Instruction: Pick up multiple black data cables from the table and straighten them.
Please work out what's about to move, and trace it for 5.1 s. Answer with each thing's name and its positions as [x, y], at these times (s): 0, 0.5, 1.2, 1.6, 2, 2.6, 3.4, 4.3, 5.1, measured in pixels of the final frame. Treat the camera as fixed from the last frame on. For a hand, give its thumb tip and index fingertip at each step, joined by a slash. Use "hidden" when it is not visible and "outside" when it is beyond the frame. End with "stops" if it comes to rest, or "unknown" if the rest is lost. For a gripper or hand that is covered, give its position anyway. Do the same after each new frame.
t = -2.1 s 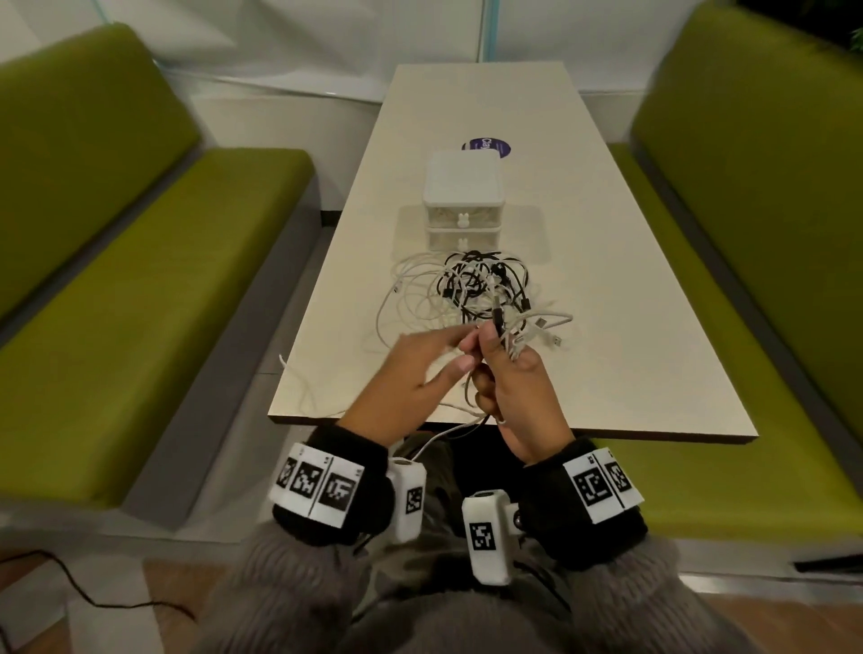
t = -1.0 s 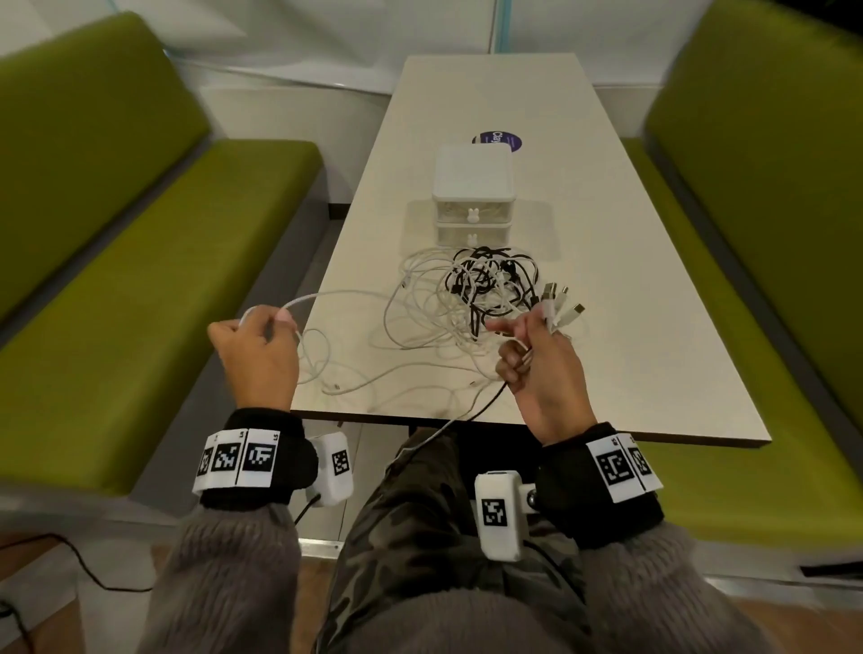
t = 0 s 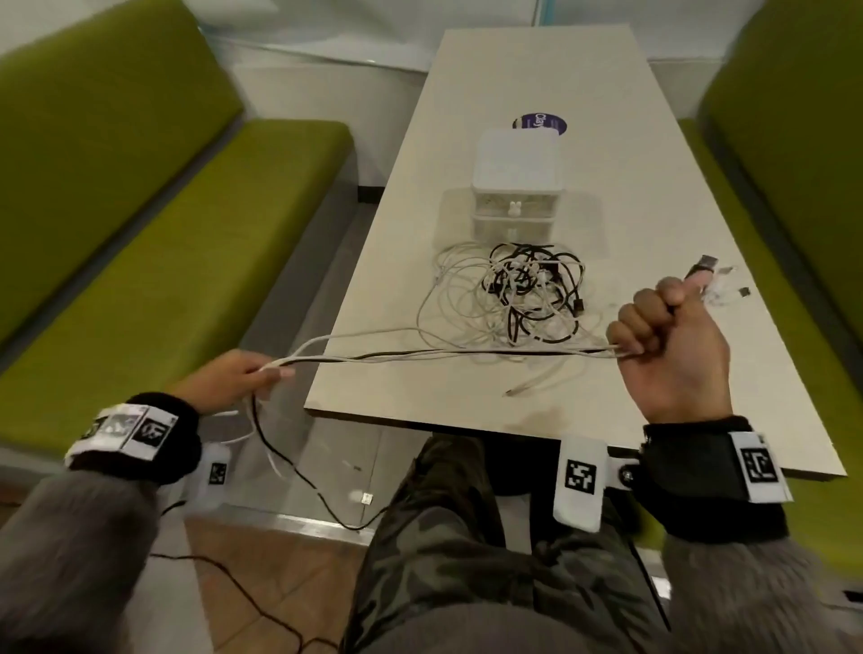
bundle of white and black data cables: [458, 353] [492, 354] [568, 375] [568, 391] [561, 382] [591, 355] [605, 344] [567, 340] [583, 348]
tangle of white and black cables: [512, 291] [512, 291] [512, 291] [512, 291] [512, 291] [512, 291] [512, 291] [581, 271] [554, 273]
white data cable: hidden hidden hidden [549, 378] [557, 302] [620, 255] [615, 312] [590, 301] [618, 280]
left hand: [308, 370]/[272, 393] [309, 357]/[316, 314] [563, 307]/[577, 327] [544, 369]/[557, 388] [550, 289]/[586, 284] [633, 263]/[613, 296] [542, 309]/[541, 329] [570, 268]/[570, 281] [513, 272]/[523, 284]
right hand: [686, 270]/[674, 304] [704, 312]/[674, 340] [694, 330]/[668, 356] [661, 340]/[662, 369] [657, 334]/[654, 366] [620, 293]/[625, 282] [718, 303]/[696, 307] [566, 262]/[600, 274] [695, 290]/[702, 283]

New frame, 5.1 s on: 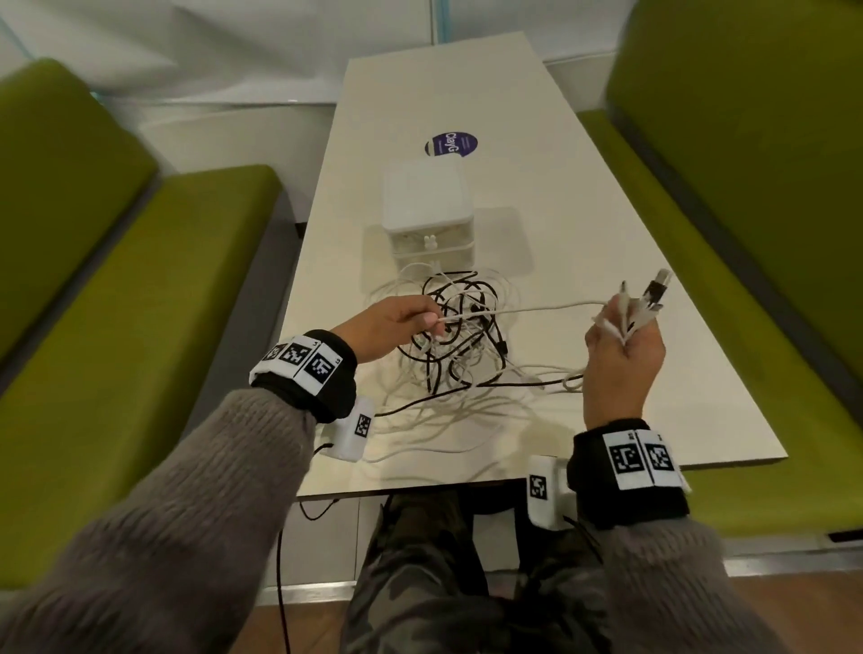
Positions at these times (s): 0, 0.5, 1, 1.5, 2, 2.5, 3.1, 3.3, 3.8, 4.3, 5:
bundle of white and black data cables: [512, 384] [478, 386] [507, 371] [511, 383] [486, 383] [490, 367] [480, 395] [482, 388] [491, 374] [475, 393] [486, 379]
tangle of white and black cables: [452, 330] [442, 341] [428, 335] [425, 339] [417, 350] [413, 344] [418, 352] [419, 354] [419, 343] [418, 344] [416, 352]
white data cable: [533, 309] [517, 317] [515, 311] [503, 280] [486, 310] [488, 300] [479, 330] [478, 318] [500, 299] [478, 327] [487, 322]
left hand: [432, 316]/[443, 326] [467, 324]/[481, 321] [450, 319]/[461, 331] [460, 299]/[459, 303] [470, 315]/[475, 314] [444, 318]/[452, 313] [461, 317]/[466, 308] [461, 316]/[457, 323] [442, 328]/[448, 325] [465, 332]/[464, 329] [442, 336]/[450, 335]
right hand: [607, 307]/[609, 303] [457, 301]/[465, 310] [561, 263]/[549, 283] [525, 290]/[522, 298] [480, 305]/[472, 312] [531, 272]/[516, 280] [468, 326]/[470, 332] [500, 327]/[481, 321] [540, 304]/[525, 297] [456, 319]/[463, 321] [523, 313]/[505, 302]

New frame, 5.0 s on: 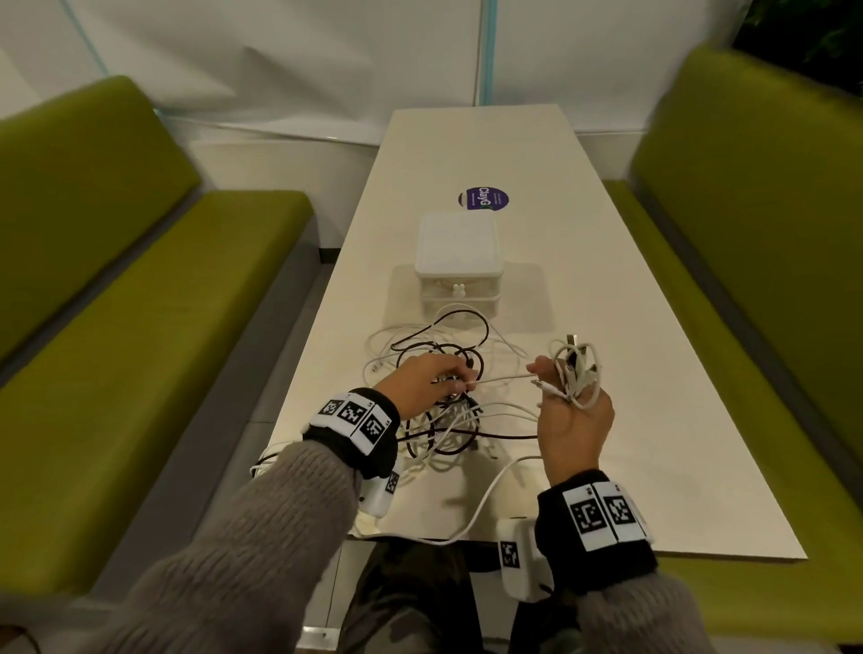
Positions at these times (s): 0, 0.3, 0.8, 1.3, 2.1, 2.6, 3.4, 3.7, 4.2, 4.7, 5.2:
bundle of white and black data cables: [504, 436] [505, 424] [484, 432] [489, 442] [488, 434] [495, 433] [498, 444] [500, 446] [497, 431] [494, 438] [457, 466]
tangle of white and black cables: [442, 402] [440, 390] [438, 373] [449, 376] [454, 341] [457, 345] [461, 359] [464, 363] [465, 364] [467, 385] [437, 407]
white data cable: [510, 378] [514, 370] [496, 381] [493, 375] [517, 367] [519, 360] [517, 368] [514, 367] [562, 369] [520, 365] [406, 395]
left hand: [462, 385]/[470, 384] [462, 369]/[468, 366] [459, 352]/[469, 351] [473, 371]/[480, 363] [481, 381]/[495, 353] [484, 357]/[490, 354] [466, 360]/[490, 357] [475, 365]/[477, 360] [446, 339]/[456, 330] [503, 359]/[496, 354] [285, 382]/[299, 397]
right hand: [547, 374]/[531, 361] [583, 365]/[578, 352] [476, 356]/[503, 390] [482, 371]/[499, 390] [498, 360]/[498, 361] [514, 362]/[514, 364] [525, 374]/[521, 381] [527, 372]/[522, 376] [558, 352]/[552, 359] [519, 369]/[518, 371] [494, 402]/[534, 396]

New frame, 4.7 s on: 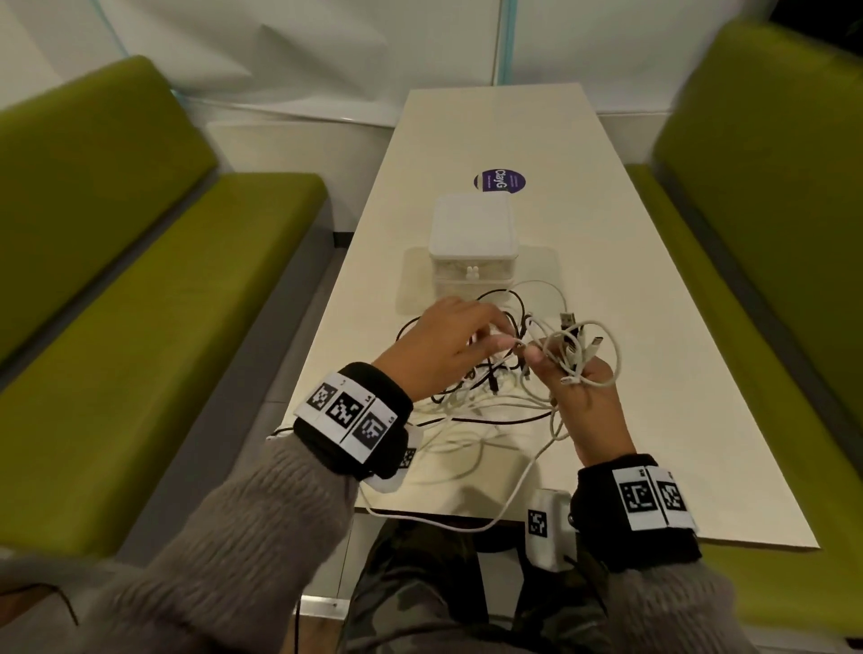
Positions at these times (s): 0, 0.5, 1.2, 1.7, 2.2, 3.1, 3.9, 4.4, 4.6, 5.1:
bundle of white and black data cables: [504, 418] [467, 444] [459, 451] [473, 464] [454, 465] [488, 404] [461, 384] [468, 433] [447, 430] [460, 439]
tangle of white and black cables: [479, 361] [451, 383] stops
white data cable: [533, 347] [418, 374] [296, 378] [502, 391] [375, 374] hidden hidden hidden hidden hidden
left hand: [515, 339]/[509, 335] [300, 358]/[313, 373] [101, 395]/[108, 388] [480, 372]/[494, 347] [293, 359]/[277, 395] [478, 419]/[477, 427] [460, 387]/[447, 400] [431, 445]/[410, 453] [354, 424]/[335, 440] [339, 393]/[358, 366]
right hand: [531, 350]/[530, 352] [505, 383]/[545, 377] [515, 372]/[549, 373] [473, 388]/[491, 370] [540, 387]/[529, 401] [517, 357]/[510, 388] [476, 354]/[499, 336] [591, 363]/[564, 400] [629, 371]/[609, 416] [627, 384]/[607, 429]

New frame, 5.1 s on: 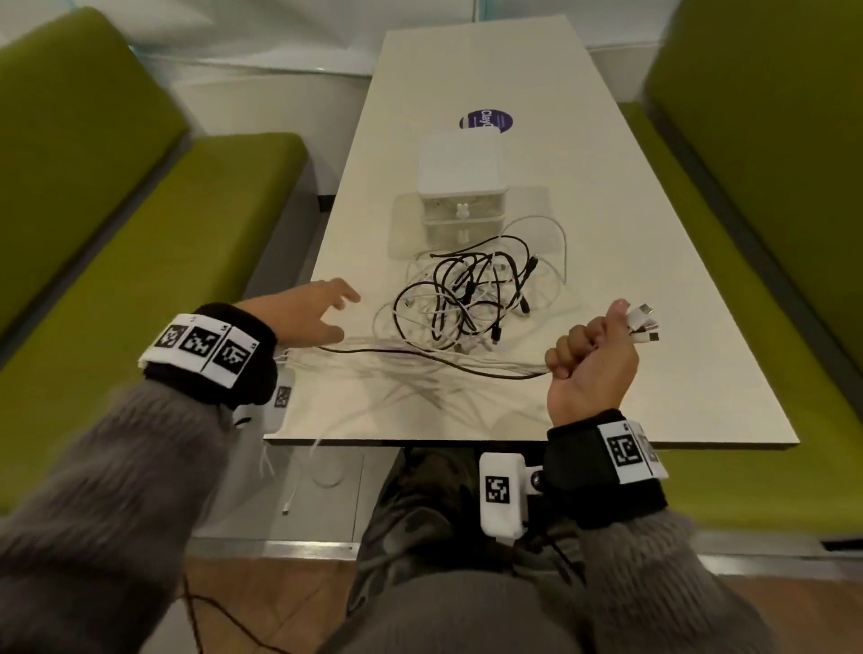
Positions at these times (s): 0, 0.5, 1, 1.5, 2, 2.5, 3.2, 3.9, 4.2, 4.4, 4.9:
bundle of white and black data cables: [458, 365] [501, 377] [511, 362] [517, 338] [535, 333] [508, 357] [517, 312] [504, 336] [499, 344] [500, 340] [516, 325]
tangle of white and black cables: [458, 297] [492, 274] [524, 284] [479, 268] [492, 279] [485, 291] [470, 292] [482, 288] [478, 280] [482, 293] [476, 298]
black data cable: [479, 283] [502, 271] [524, 279] [527, 254] [552, 281] [525, 276] [539, 246] [515, 214] [528, 225] [548, 229] [534, 283]
left hand: [338, 333]/[354, 308] [487, 312]/[523, 310] [509, 273]/[513, 266] [548, 285]/[561, 279] [490, 277]/[493, 291] [532, 281]/[531, 289] [488, 263]/[499, 273] [500, 251]/[504, 274] [532, 258]/[521, 294] [521, 274]/[519, 291] [475, 272]/[483, 288]
right hand: [619, 299]/[600, 341] [586, 328]/[586, 340] [591, 323]/[585, 331] [562, 264]/[548, 268] [659, 272]/[639, 290] [529, 267]/[521, 282] [635, 213]/[613, 237] [544, 228]/[550, 244] [521, 254]/[516, 259] [533, 251]/[522, 261] [589, 240]/[580, 245]

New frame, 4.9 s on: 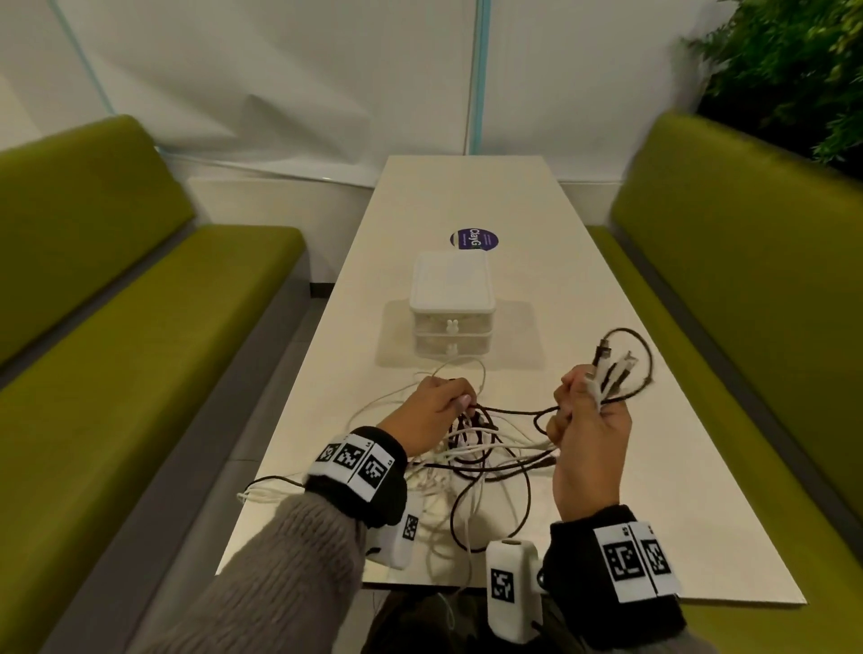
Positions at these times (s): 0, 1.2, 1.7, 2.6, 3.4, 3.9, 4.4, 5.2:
bundle of white and black data cables: [506, 458] [496, 461] [496, 464] [501, 480] [494, 454] [510, 459] [492, 474] [481, 475]
tangle of white and black cables: [469, 445] [466, 392] [459, 375] [463, 382] [449, 404] [449, 392] [451, 400] [436, 404]
black data cable: [523, 411] [514, 367] [516, 367] [522, 322] [511, 353] [524, 382] [497, 380] [488, 418]
left hand: [464, 393]/[471, 410] [488, 363]/[499, 362] [468, 351]/[474, 340] [471, 332]/[473, 346] [492, 393]/[487, 394] [448, 355]/[456, 359] [463, 357]/[452, 376] [478, 395]/[482, 367]
right hand: [576, 376]/[568, 383] [540, 376]/[537, 386] [562, 387]/[560, 409] [559, 383]/[544, 393] [506, 355]/[506, 352] [574, 365]/[577, 367] [519, 394]/[526, 381] [489, 387]/[488, 381]

